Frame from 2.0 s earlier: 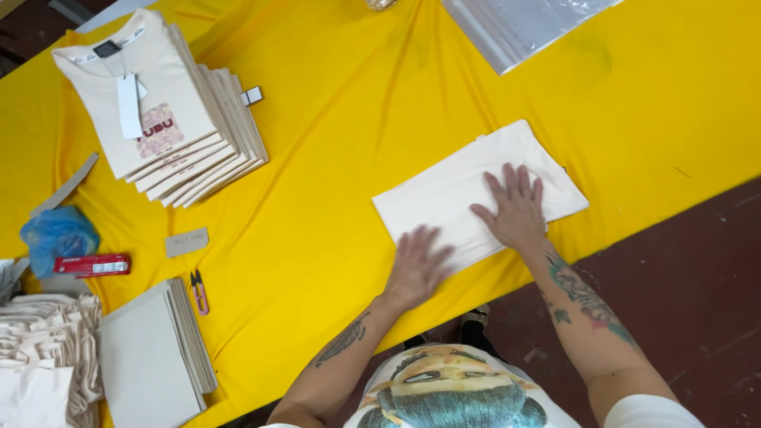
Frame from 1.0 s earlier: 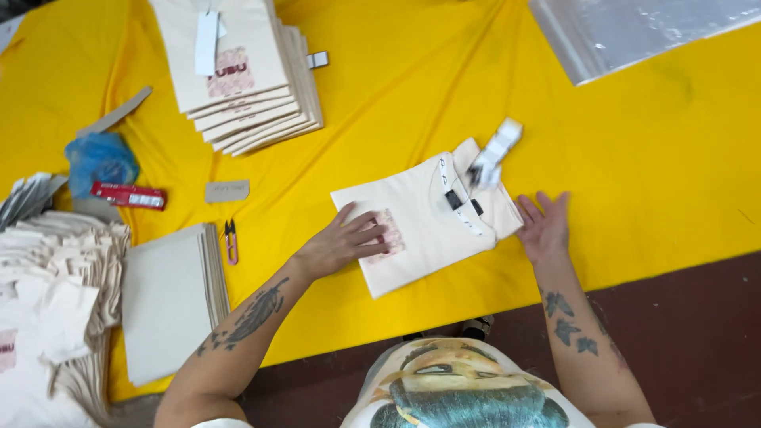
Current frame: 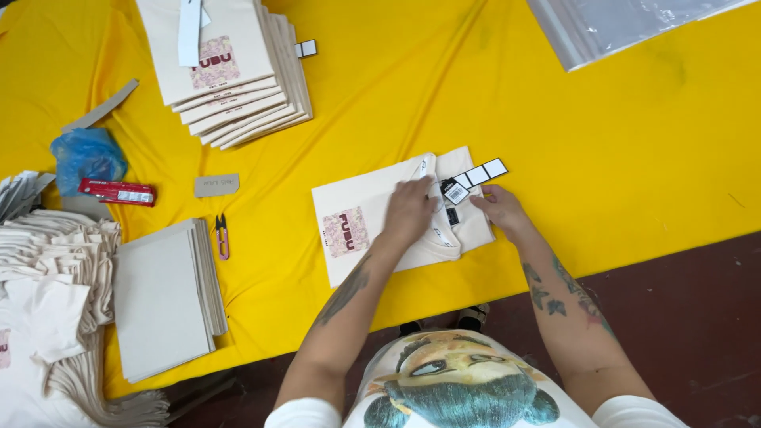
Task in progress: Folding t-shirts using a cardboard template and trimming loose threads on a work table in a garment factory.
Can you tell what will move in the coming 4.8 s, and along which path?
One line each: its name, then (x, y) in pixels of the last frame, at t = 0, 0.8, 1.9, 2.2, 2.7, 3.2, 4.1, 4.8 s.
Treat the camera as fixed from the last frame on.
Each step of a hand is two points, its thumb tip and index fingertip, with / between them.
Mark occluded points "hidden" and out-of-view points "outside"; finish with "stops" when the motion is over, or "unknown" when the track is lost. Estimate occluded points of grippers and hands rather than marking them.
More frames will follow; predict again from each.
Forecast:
folded cream FUBU t-shirt: (398, 216) (401, 221) (381, 225) (380, 216) (381, 218) (381, 226) stops
left hand: (431, 200)/(426, 178) (357, 242)/(352, 241) (421, 163)/(422, 158) (423, 199)/(432, 191) (439, 245)/(455, 236) (443, 253)/(447, 254) (447, 262)/(453, 260) (436, 166)/(434, 157)
right hand: (470, 198)/(478, 191) (458, 188)/(467, 182) (419, 212)/(409, 191) (440, 202)/(436, 184) (454, 236)/(451, 231) (449, 251)/(433, 243) (434, 266)/(426, 257) (409, 224)/(403, 211)

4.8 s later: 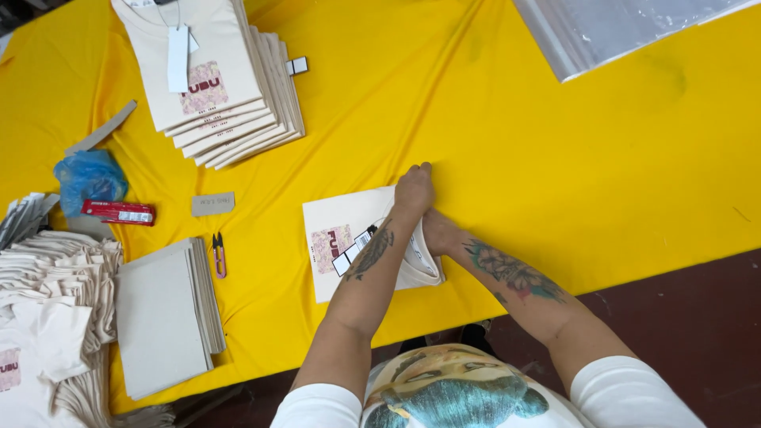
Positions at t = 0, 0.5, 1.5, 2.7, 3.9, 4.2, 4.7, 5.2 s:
folded cream FUBU t-shirt: (371, 241) (378, 242) (379, 237) (419, 247) (168, 17) (191, 55) stops
cream t-shirt with hang tags: (30, 366) (30, 366) (30, 366) (30, 366) (30, 366) (30, 366) (30, 366) outside
left hand: (431, 180)/(429, 171) (436, 195)/(443, 192) (419, 167)/(418, 155) (346, 196)/(347, 191) (127, 44)/(124, 24) (127, 85)/(115, 76) (209, 353)/(210, 344) (95, 398)/(90, 393)
right hand: (405, 238)/(398, 226) (435, 288)/(447, 273) (446, 269)/(456, 259) (381, 298)/(373, 278) (452, 238)/(451, 228) (506, 245)/(505, 237) (399, 275)/(396, 267) (265, 346)/(265, 340)

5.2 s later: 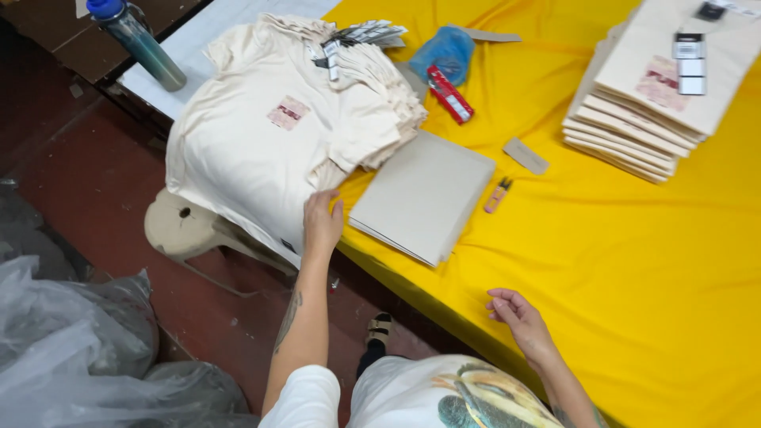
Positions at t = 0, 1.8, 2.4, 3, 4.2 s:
cream t-shirt with hang tags: (262, 137) (472, 313) outside (624, 299) (630, 310)
right hand: (499, 302)/(491, 296) outside outside outside outside

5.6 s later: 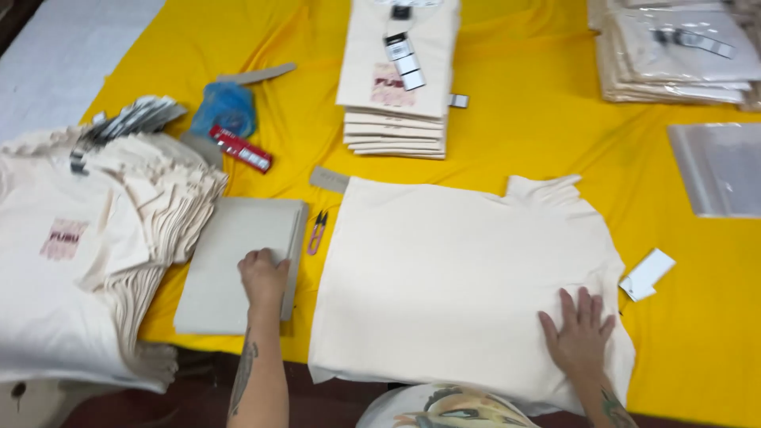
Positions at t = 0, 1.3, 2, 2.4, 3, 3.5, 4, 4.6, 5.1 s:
cream t-shirt with hang tags: (464, 285) (464, 285) (464, 285) (464, 285) (464, 285) (464, 285) (461, 284) (466, 312) (462, 301)
grey cardboard sheet: (235, 264) (513, 306) (574, 301) (563, 297) (555, 301) (549, 300) (530, 335) stops
left hand: (286, 259)/(269, 254) (522, 280)/(531, 248) (579, 261)/(585, 252) (580, 258)/(595, 245) (575, 260)/(597, 248) (570, 263)/(599, 241) (550, 209)/(549, 166) (553, 315)/(562, 309) (394, 202)/(403, 199)
right hand: (543, 315)/(564, 289) (562, 346)/(565, 331) (577, 349)/(590, 333) (561, 325)/(574, 294) (550, 322)/(570, 296) (551, 314)/(567, 289) (555, 305)/(573, 275) (592, 299)/(602, 283) (562, 295)/(591, 280)

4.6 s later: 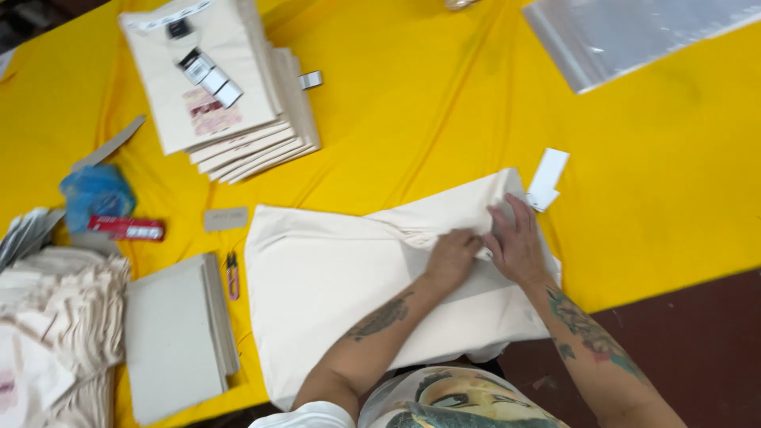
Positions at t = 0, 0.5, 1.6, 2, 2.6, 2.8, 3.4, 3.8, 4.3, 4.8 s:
cream t-shirt with hang tags: (392, 285) (399, 271) (401, 282) (384, 282) (395, 276) (392, 282) (388, 281) (386, 264) (383, 262) (398, 257)
left hand: (474, 252)/(481, 243) (294, 205)/(305, 197) (263, 236)/(255, 227) (498, 171)/(491, 171) (494, 234)/(482, 216) (466, 283)/(468, 278) (490, 351)/(476, 340) (446, 243)/(469, 240) (484, 266)/(475, 246) (306, 365)/(308, 341)
right hand: (492, 229)/(497, 208) (468, 234)/(488, 208) (490, 219)/(505, 212) (497, 218)/(511, 209) (495, 222)/(502, 209) (495, 225)/(483, 213) (479, 244)/(494, 228) (496, 225)/(494, 239) (498, 238)/(501, 229) (491, 229)/(499, 222)

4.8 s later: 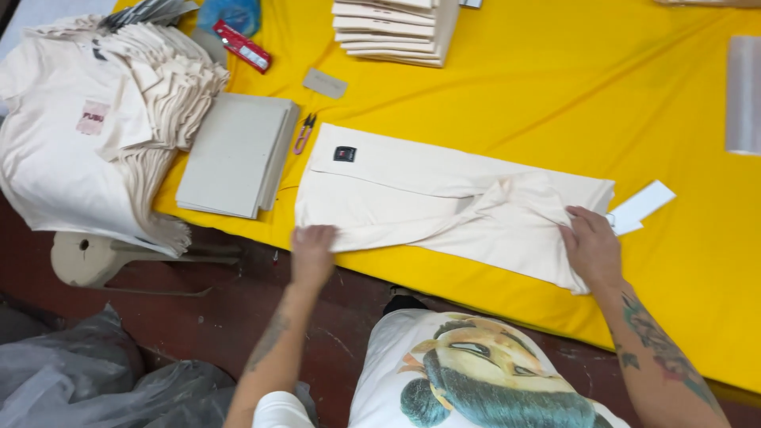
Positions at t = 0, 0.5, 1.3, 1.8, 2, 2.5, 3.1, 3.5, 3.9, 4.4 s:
left hand: (329, 242)/(341, 224) (311, 180)/(309, 186) (454, 199)/(460, 194) (391, 194)/(400, 183) (341, 169)/(349, 164) (478, 200)/(482, 202) (497, 213)/(493, 201) (535, 186)/(523, 172) (549, 212)/(552, 215) (562, 223)/(562, 221)
right hand: (560, 223)/(571, 222) (566, 220)/(569, 207) (560, 222)/(568, 224) (560, 223)/(569, 224) (560, 222)/(569, 224) (561, 223)/(570, 224) (566, 223)/(571, 222) (571, 223)/(578, 223) (564, 218)/(573, 222) (577, 251)/(599, 241)

